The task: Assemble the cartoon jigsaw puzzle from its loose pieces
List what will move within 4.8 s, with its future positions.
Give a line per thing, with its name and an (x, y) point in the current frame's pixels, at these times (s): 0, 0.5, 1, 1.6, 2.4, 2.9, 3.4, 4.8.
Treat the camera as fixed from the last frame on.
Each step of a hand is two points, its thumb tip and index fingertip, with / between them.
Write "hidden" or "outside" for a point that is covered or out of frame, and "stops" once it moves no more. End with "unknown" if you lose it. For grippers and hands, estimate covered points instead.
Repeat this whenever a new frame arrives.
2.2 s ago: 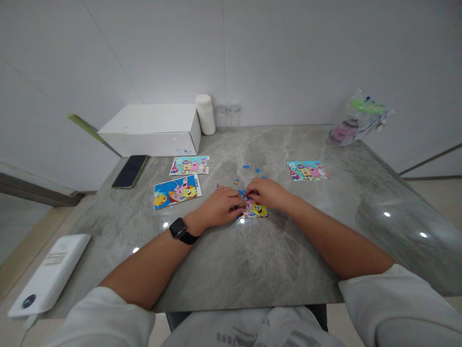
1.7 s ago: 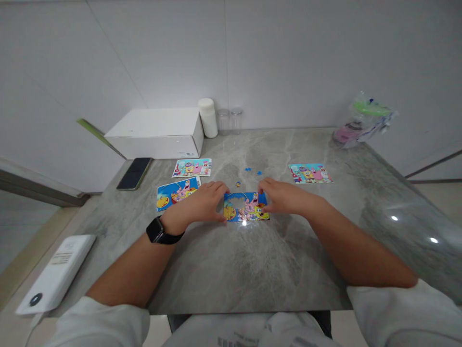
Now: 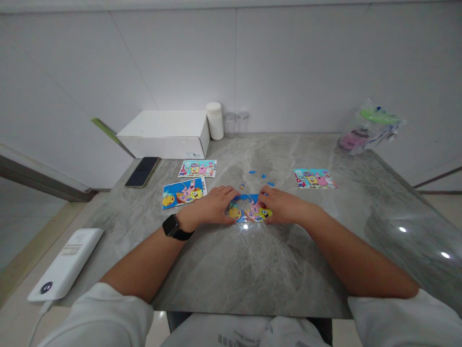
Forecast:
multicolored puzzle piece: (242, 187) (242, 187) (242, 187) (241, 186) (248, 193) (247, 203) stops
left hand: (234, 221)/(242, 199) (234, 201)/(237, 190) (223, 187)/(226, 184) (221, 183)/(224, 180) (236, 198)/(236, 187) (249, 219)/(247, 190) stops
right hand: (266, 221)/(260, 208) (266, 216)/(261, 204) (269, 190)/(267, 188) (245, 186)/(239, 184) (251, 193)/(248, 194) (251, 204)/(247, 204) (250, 204)/(246, 205) (248, 205)/(244, 207)

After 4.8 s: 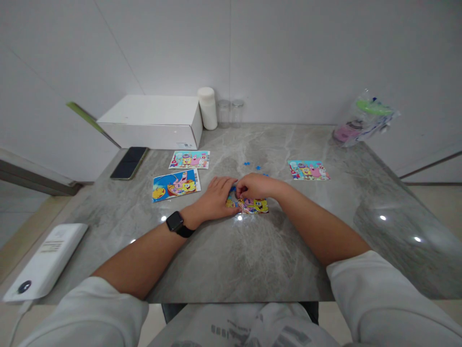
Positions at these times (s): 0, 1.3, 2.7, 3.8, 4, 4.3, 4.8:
multicolored puzzle piece: (239, 196) (236, 183) (237, 191) stops
left hand: (242, 210)/(241, 184) (234, 188)/(234, 189) (236, 194)/(237, 197) (229, 185)/(230, 189) (231, 188)/(231, 191) (234, 192)/(234, 194) (234, 194)/(235, 196)
right hand: (243, 196)/(238, 199) (240, 185)/(239, 184) (241, 196)/(240, 198) stops

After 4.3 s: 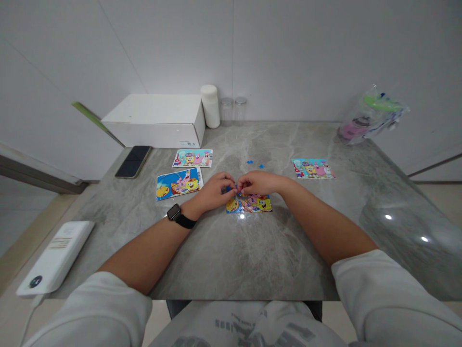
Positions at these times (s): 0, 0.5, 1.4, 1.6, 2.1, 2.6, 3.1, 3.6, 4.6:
left hand: (237, 191)/(237, 192) (237, 193)/(238, 194) (241, 206)/(237, 198) (241, 209)/(237, 199) (242, 210)/(238, 199) (242, 210)/(239, 198) (214, 165)/(215, 176) (221, 178)/(219, 174) (223, 180)/(223, 179)
right hand: (245, 193)/(240, 195) (244, 195)/(240, 195) (245, 196)/(245, 197) (245, 195)/(245, 196) (243, 196)/(243, 195) (242, 192)/(244, 191) (257, 153)/(268, 166) (264, 142)/(271, 159) (250, 159)/(260, 169)

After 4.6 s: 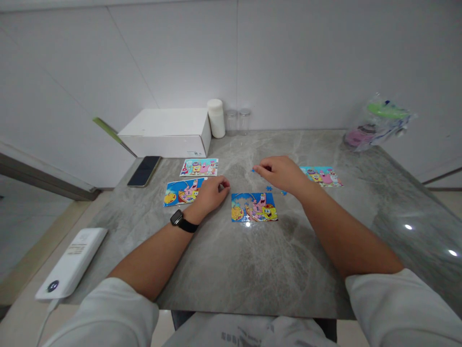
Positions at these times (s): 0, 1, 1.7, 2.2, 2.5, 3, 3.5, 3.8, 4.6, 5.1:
multicolored puzzle piece: (224, 187) (240, 187) (241, 189) (249, 196) (248, 199) (248, 199) (248, 199) (247, 199) (250, 199) (252, 199)
left hand: (228, 188)/(229, 188) (239, 188)/(239, 187) (241, 190)/(239, 196) (247, 207)/(242, 200) (252, 219)/(244, 205) (252, 219)/(244, 207) (252, 220)/(244, 207) (252, 220)/(243, 206) (251, 220)/(245, 206) (245, 200)/(237, 203)
right hand: (254, 168)/(264, 178) (243, 186)/(245, 189) (243, 191)/(242, 190) (253, 198)/(250, 199) (254, 201)/(250, 204) (253, 203)/(251, 205) (253, 204)/(251, 204) (253, 204)/(251, 203) (254, 203)/(255, 201) (256, 185)/(257, 185)

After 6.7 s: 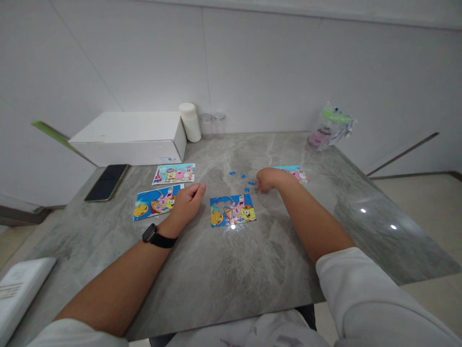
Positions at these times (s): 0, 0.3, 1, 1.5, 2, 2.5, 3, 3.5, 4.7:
blue puzzle piece: (261, 190) (259, 189) (229, 192) (220, 195) (220, 200) (218, 205) stops
left hand: (204, 187)/(196, 199) (205, 187)/(196, 200) (217, 196)/(215, 200) (220, 200)/(218, 205) (215, 200)/(210, 209) (219, 216)/(208, 215) (221, 220)/(209, 218) (220, 220)/(209, 219) (213, 195)/(201, 207)
right hand: (263, 193)/(262, 189) (263, 191)/(260, 188) (231, 195)/(229, 191) (221, 199)/(220, 194) (224, 202)/(221, 200) (224, 207)/(220, 209) (223, 207)/(219, 208) (222, 208)/(219, 208) (242, 165)/(242, 166)

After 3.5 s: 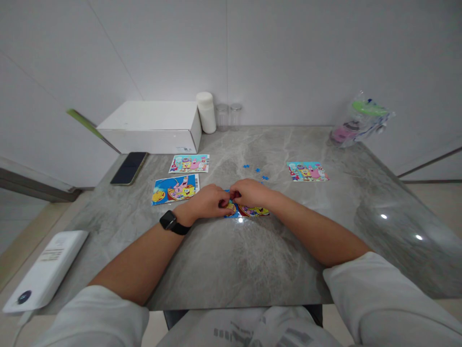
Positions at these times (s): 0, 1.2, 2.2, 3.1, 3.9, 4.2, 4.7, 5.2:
blue puzzle piece: (266, 177) (266, 177) (265, 175) (259, 173) (234, 183) (233, 182) (234, 184) (232, 187)
left hand: (233, 212)/(222, 209) (227, 187)/(215, 197) (228, 190)/(215, 200) (228, 190)/(216, 200) (232, 188)/(230, 191) (230, 185)/(228, 190) (231, 188)/(229, 193) (229, 184)/(228, 188)
right hand: (235, 200)/(232, 200) (259, 158)/(258, 159) (265, 177)/(264, 175) (262, 174)/(259, 174) (235, 184)/(237, 182) (236, 184)/(237, 183) (235, 184)/(236, 183) (236, 191)/(233, 186)

